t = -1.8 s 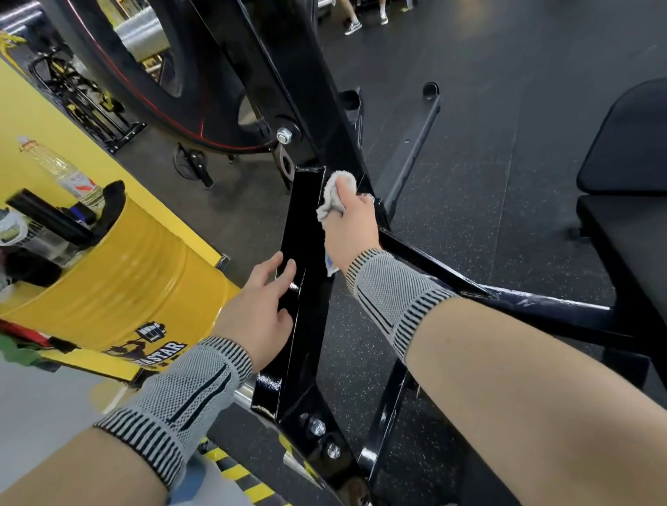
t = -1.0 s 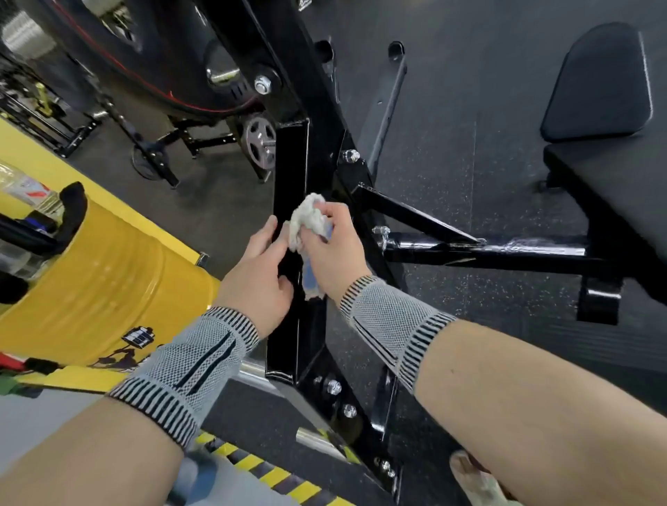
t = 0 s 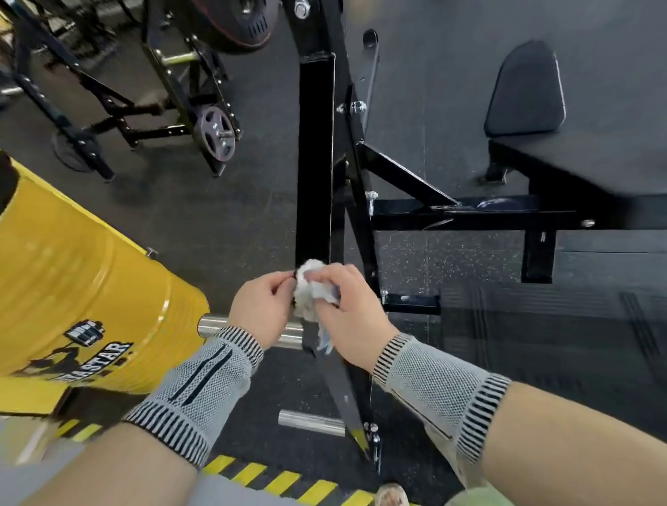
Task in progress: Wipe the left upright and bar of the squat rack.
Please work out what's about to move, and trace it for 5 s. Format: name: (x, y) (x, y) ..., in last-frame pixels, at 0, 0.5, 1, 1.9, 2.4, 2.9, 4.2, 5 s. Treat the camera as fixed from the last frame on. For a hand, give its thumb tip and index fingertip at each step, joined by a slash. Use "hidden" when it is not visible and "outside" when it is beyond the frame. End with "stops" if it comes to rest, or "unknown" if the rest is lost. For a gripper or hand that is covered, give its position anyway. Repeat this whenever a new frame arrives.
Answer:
white and blue cloth: (314, 294) (308, 272) (325, 285) (349, 338) (355, 332) (322, 308) (323, 323) (337, 361)
left hand: (291, 278)/(301, 285) (279, 286)/(295, 305) (313, 307)/(312, 294) (338, 305)/(303, 305) (336, 306)/(305, 311) (295, 284)/(317, 311) (285, 344)/(298, 338) (300, 373)/(324, 368)
right hand: (322, 293)/(306, 272) (325, 293)/(307, 295) (335, 293)/(330, 292) (353, 353)/(341, 340) (368, 345)/(350, 333) (329, 325)/(316, 312) (337, 370)/(295, 350) (349, 400)/(319, 379)

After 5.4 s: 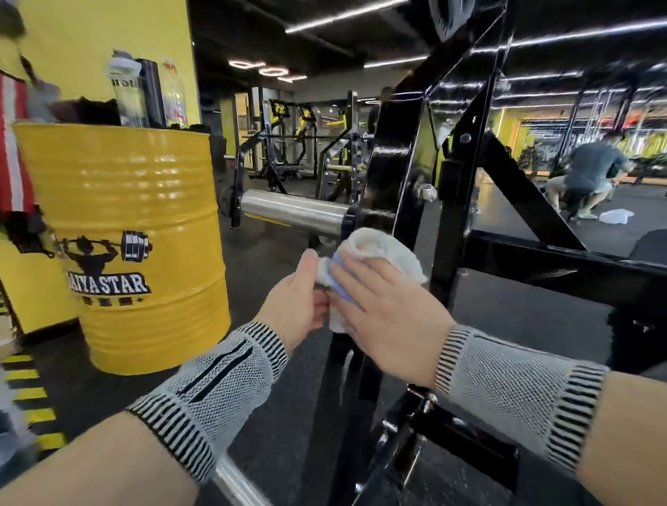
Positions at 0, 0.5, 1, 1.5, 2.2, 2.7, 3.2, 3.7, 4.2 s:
white and blue cloth: (370, 263) (386, 232) (408, 287) (392, 330) (403, 227) (347, 224) (342, 289) (336, 310) (328, 327)
left hand: (314, 253)/(340, 278) (358, 282)/(367, 301) (352, 296)/(375, 303) (349, 279)/(345, 295) (348, 288)/(356, 301) (322, 276)/(345, 297) (318, 281)/(337, 294) (315, 276)/(341, 297) (293, 327)/(321, 340)
right hand: (351, 322)/(339, 278) (375, 272)/(390, 230) (418, 278)/(390, 289) (386, 327)/(361, 339) (415, 234)/(422, 240) (367, 245)/(359, 235) (351, 309)/(337, 302) (349, 334)/(342, 322) (352, 355)/(355, 339)

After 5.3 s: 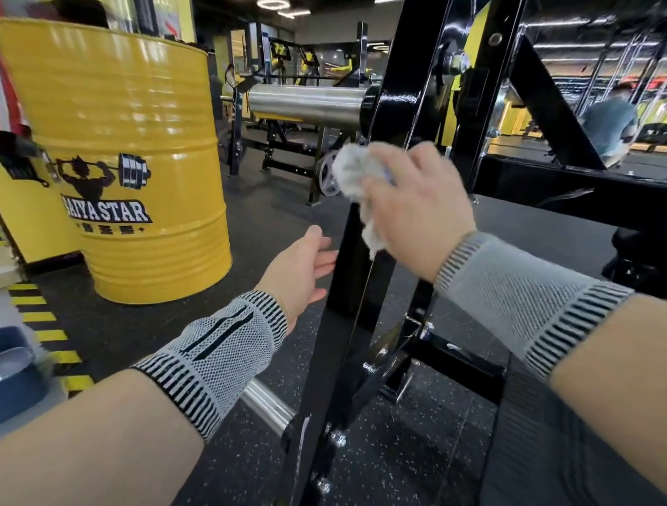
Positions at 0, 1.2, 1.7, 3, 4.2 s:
white and blue cloth: (357, 183) (355, 211) (361, 165) (391, 258) (335, 268)
left hand: (314, 226)/(336, 237) (301, 225)/(336, 245) (294, 227)/(323, 247) (366, 261)/(374, 238) (266, 335)/(295, 345)
right hand: (378, 211)/(377, 187) (368, 196)/(361, 188) (380, 185)/(374, 157) (387, 279)/(387, 249) (351, 298)/(344, 276)

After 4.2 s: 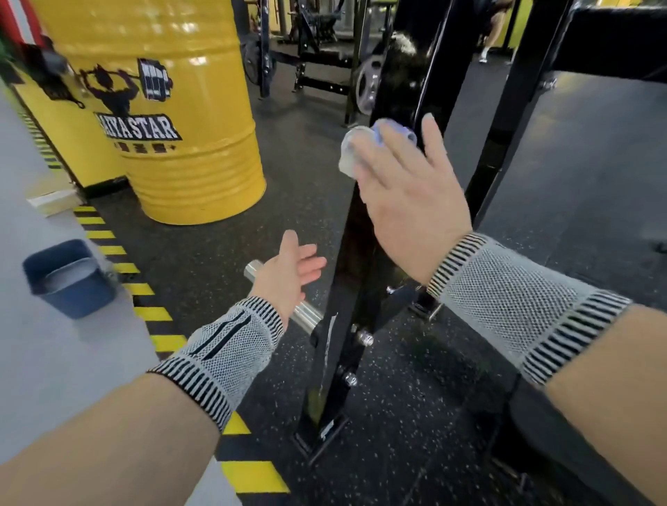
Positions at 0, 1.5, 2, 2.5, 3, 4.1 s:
white and blue cloth: (363, 145) (360, 321) (380, 331) (342, 355) (348, 363) (358, 376)
left hand: (288, 230)/(321, 246) (357, 296)/(356, 277) (331, 300)/(332, 313) (318, 318)/(335, 319) (311, 327)/(323, 324) (300, 378)/(312, 382)
right hand: (380, 178)/(374, 161) (370, 324)/(370, 312) (380, 334)/(378, 326) (353, 360)/(354, 344) (359, 365)/(355, 351) (362, 379)/(365, 372)

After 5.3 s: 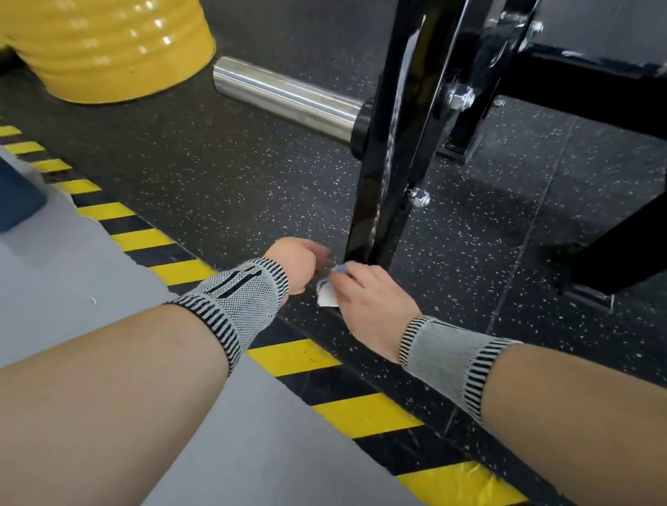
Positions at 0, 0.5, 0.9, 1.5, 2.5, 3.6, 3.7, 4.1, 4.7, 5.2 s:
white and blue cloth: (330, 287) (340, 284) (345, 273) (360, 166) (362, 171) (382, 156) (381, 124) (364, 170) (358, 201) (346, 239)
left hand: (312, 262)/(327, 256) (298, 265)/(321, 256) (315, 247)/(332, 237) (332, 193)/(354, 178) (323, 162)/(343, 125) (308, 143)/(342, 136) (311, 137)/(340, 128) (299, 148)/(335, 146) (297, 177)/(331, 178) (294, 201)/(325, 208)
right hand: (345, 303)/(340, 292) (349, 308)/(348, 289) (363, 292)/(355, 273) (393, 193)/(375, 169) (373, 189)/(354, 166) (409, 210)/(391, 180) (406, 177)/(391, 151) (385, 217)/(378, 184) (375, 237)/(353, 213) (361, 273)/(343, 243)

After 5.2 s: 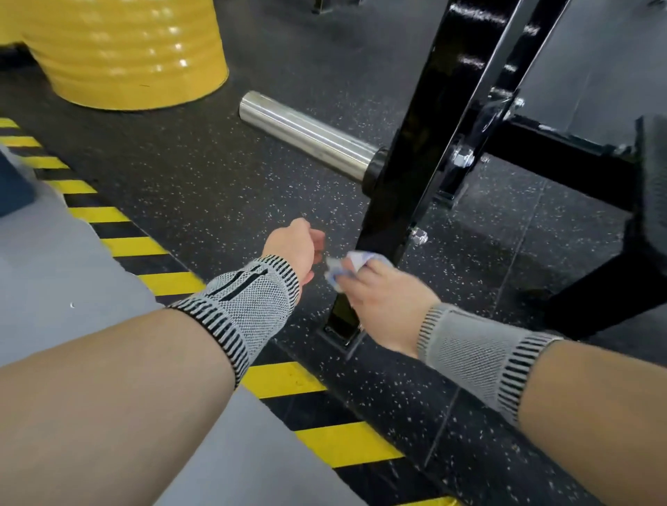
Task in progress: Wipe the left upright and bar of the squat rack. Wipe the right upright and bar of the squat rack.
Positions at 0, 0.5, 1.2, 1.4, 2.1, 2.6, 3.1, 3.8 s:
white and blue cloth: (347, 267) (333, 315) (334, 333) (350, 272) (325, 307) (384, 113) hidden hidden
left hand: (303, 227)/(330, 236) (304, 249)/(325, 261) (304, 253)/(321, 262) (308, 246)/(327, 256) (303, 277)/(321, 299) (392, 179)/(426, 144) unknown
right hand: (359, 300)/(343, 270) (340, 343)/(329, 320) (347, 361)/(348, 350) (355, 298)/(351, 300) (355, 319)/(343, 315) (468, 130)/(423, 112) unknown

